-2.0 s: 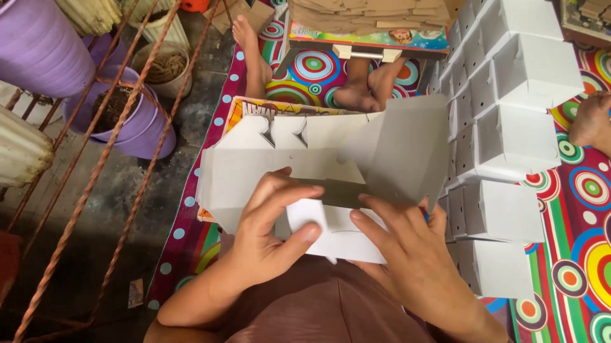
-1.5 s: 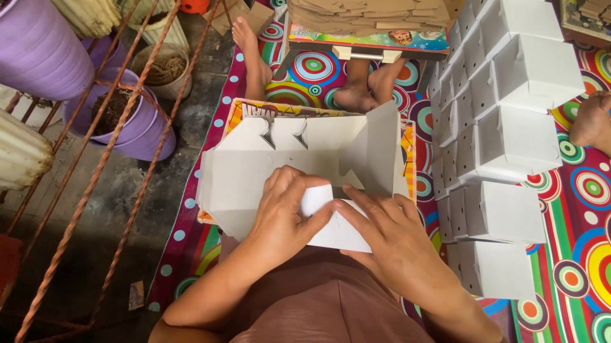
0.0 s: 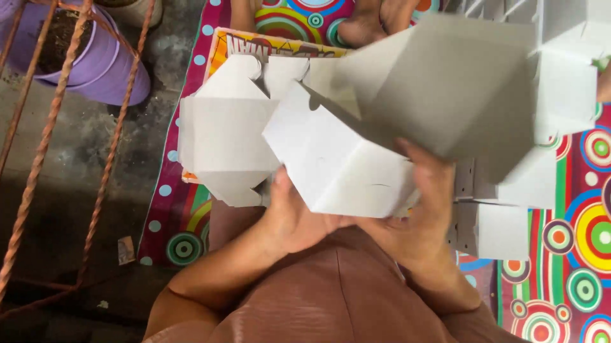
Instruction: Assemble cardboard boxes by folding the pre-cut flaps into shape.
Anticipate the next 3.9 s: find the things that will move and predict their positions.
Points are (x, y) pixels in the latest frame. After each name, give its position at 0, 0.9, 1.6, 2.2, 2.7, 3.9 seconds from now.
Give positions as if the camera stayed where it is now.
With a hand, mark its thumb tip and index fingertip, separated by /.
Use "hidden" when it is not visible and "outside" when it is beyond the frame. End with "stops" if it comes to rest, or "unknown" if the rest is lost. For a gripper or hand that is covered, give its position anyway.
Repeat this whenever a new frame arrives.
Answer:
white cardboard box: (382, 143) (348, 132) (330, 138) (355, 163) (359, 170) (350, 157)
left hand: (279, 173)/(358, 149) (284, 156)/(336, 135) (303, 163)/(348, 141) (351, 221)/(312, 151) (350, 220)/(316, 156) (340, 193)/(291, 142)
right hand: (346, 200)/(404, 149) (454, 167)/(477, 154) (359, 196)/(416, 172) (402, 152)/(387, 141) (414, 167)/(388, 159) (364, 200)/(393, 126)

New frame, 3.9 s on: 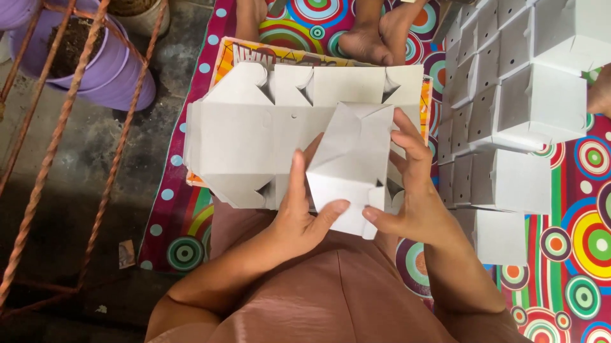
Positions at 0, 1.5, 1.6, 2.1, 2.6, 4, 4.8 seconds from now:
white cardboard box: (351, 167) (371, 160) (383, 164) (571, 179) (550, 175) stops
white cardboard box: (282, 135) (282, 135) (282, 135) (282, 135) (282, 135) (282, 135) (316, 134)
left hand: (342, 201)/(296, 152) (362, 221)/(315, 155) (377, 238)/(329, 166) (354, 208)/(355, 177) (350, 213)/(350, 181) (355, 210)/(352, 191) (358, 183)/(349, 176)
right hand: (364, 209)/(392, 138) (350, 209)/(405, 154) (365, 210)/(422, 164) (539, 176)/outside (505, 163)/(538, 140) (396, 177)/(402, 168) (414, 212)/(408, 184)

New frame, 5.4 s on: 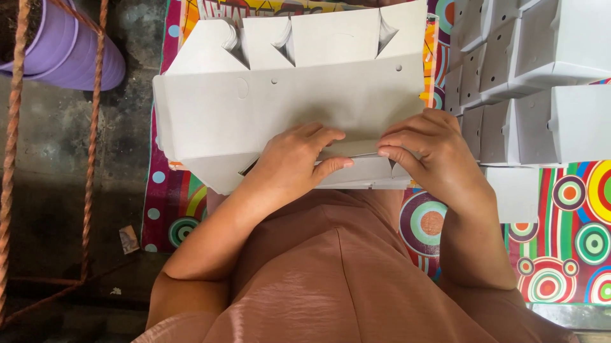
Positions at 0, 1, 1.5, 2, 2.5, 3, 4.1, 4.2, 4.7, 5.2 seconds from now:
white cardboard box: (294, 105) (301, 107) (294, 107) (307, 106) (321, 91) (347, 90) (299, 169) (290, 162) (278, 157) (352, 165)
left hand: (350, 162)/(341, 137) (341, 142)/(340, 139) (350, 156)/(351, 157) (270, 180)/(242, 154) (340, 143)/(354, 130) (374, 165)/(386, 153) (122, 83)/(196, 39) (162, 192)/(214, 115) (231, 215)/(202, 133) (284, 211)/(257, 154)
right hand: (383, 149)/(381, 150) (432, 137)/(428, 141) (380, 157)/(373, 162) (441, 149)/(457, 140) (417, 141)/(428, 135) (404, 151)/(411, 144) (419, 175)/(415, 145) (395, 160)/(396, 139) (369, 170)/(363, 164) (443, 179)/(503, 159)

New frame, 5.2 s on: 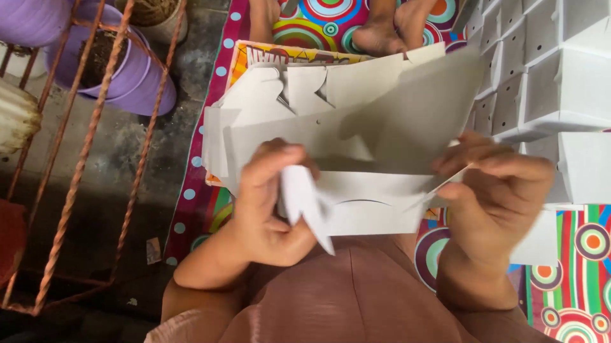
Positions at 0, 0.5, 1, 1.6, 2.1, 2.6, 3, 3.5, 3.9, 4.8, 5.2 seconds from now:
white cardboard box: (368, 176) (412, 151) (402, 154) (403, 154) (403, 157) (410, 153) (415, 156) (416, 155) (413, 138) (377, 119) (388, 127)
left hand: (310, 206)/(297, 152) (361, 175)/(370, 128) (388, 187)/(391, 140) (379, 148)/(364, 141) (384, 149)/(375, 155) (398, 149)/(386, 149) (409, 163)/(392, 164) (403, 163)/(399, 166) (336, 150)/(406, 151) (299, 139)/(360, 122) (326, 150)/(384, 138)
right hand: (444, 188)/(493, 172) (438, 138)/(459, 131) (388, 209)/(408, 145) (384, 202)/(405, 146) (383, 210)/(414, 152) (385, 207)/(413, 145) (425, 167)/(452, 139) (424, 166)/(450, 140) (453, 166)/(453, 159) (492, 218)/(497, 225) (421, 170)/(464, 127)

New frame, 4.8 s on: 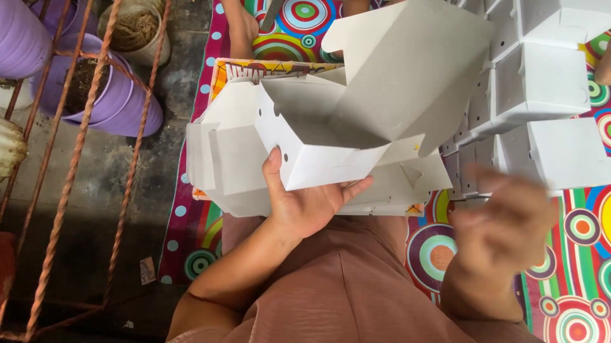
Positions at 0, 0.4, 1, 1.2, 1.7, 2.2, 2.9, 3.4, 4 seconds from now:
white cardboard box: (348, 124) (366, 131) (341, 141) (340, 140) (352, 165) (335, 172) (332, 186) (326, 157) (355, 149)
left hand: (276, 149)/(333, 128) (303, 157)/(360, 142) (311, 157)/(363, 148) (306, 155)/(363, 147) (351, 225)/(293, 153) (352, 225)/(301, 165) (357, 246)/(303, 150) (334, 198)/(269, 153) (349, 208)/(298, 142)
right hand: (462, 209)/(468, 215) (394, 169)/(427, 125) (364, 175)/(367, 161) (363, 186)/(388, 154) (394, 145)/(390, 126) (401, 153)/(366, 163) (391, 200)/(370, 173) (356, 205)/(383, 127) (355, 205)/(397, 145)

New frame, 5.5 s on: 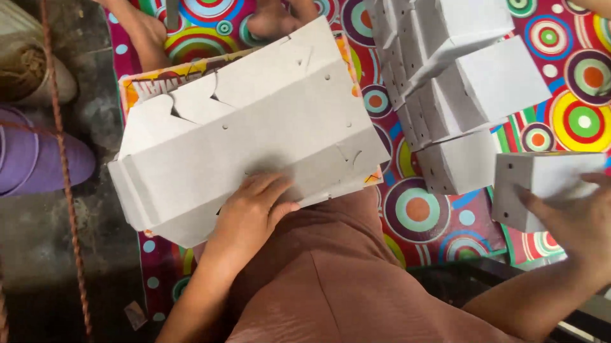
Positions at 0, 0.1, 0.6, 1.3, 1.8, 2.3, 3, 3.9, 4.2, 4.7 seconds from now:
white cardboard box: (544, 189) (510, 178) (489, 169) stops
white cardboard box: (253, 138) (253, 138) (253, 138) (252, 144) (255, 146) (247, 154) (254, 132) (286, 126) (311, 152) (284, 190)
left hand: (296, 207)/(287, 182) (294, 206)/(287, 180) (300, 213)/(287, 179) (275, 191)/(284, 188) (267, 169)/(270, 174) (271, 177)/(277, 176) (270, 180)/(250, 160) (302, 189)/(309, 177) (217, 208)/(263, 201) (276, 221)/(284, 203)
right hand: (521, 189)/(588, 179) (486, 184)/(544, 163) (414, 155)/(408, 145) (410, 149)/(399, 138) (344, 148)/(346, 148) (325, 165)/(323, 163) (345, 153)/(356, 147) (324, 171)/(329, 168) (490, 134)/(474, 103) (314, 221)/(313, 189)

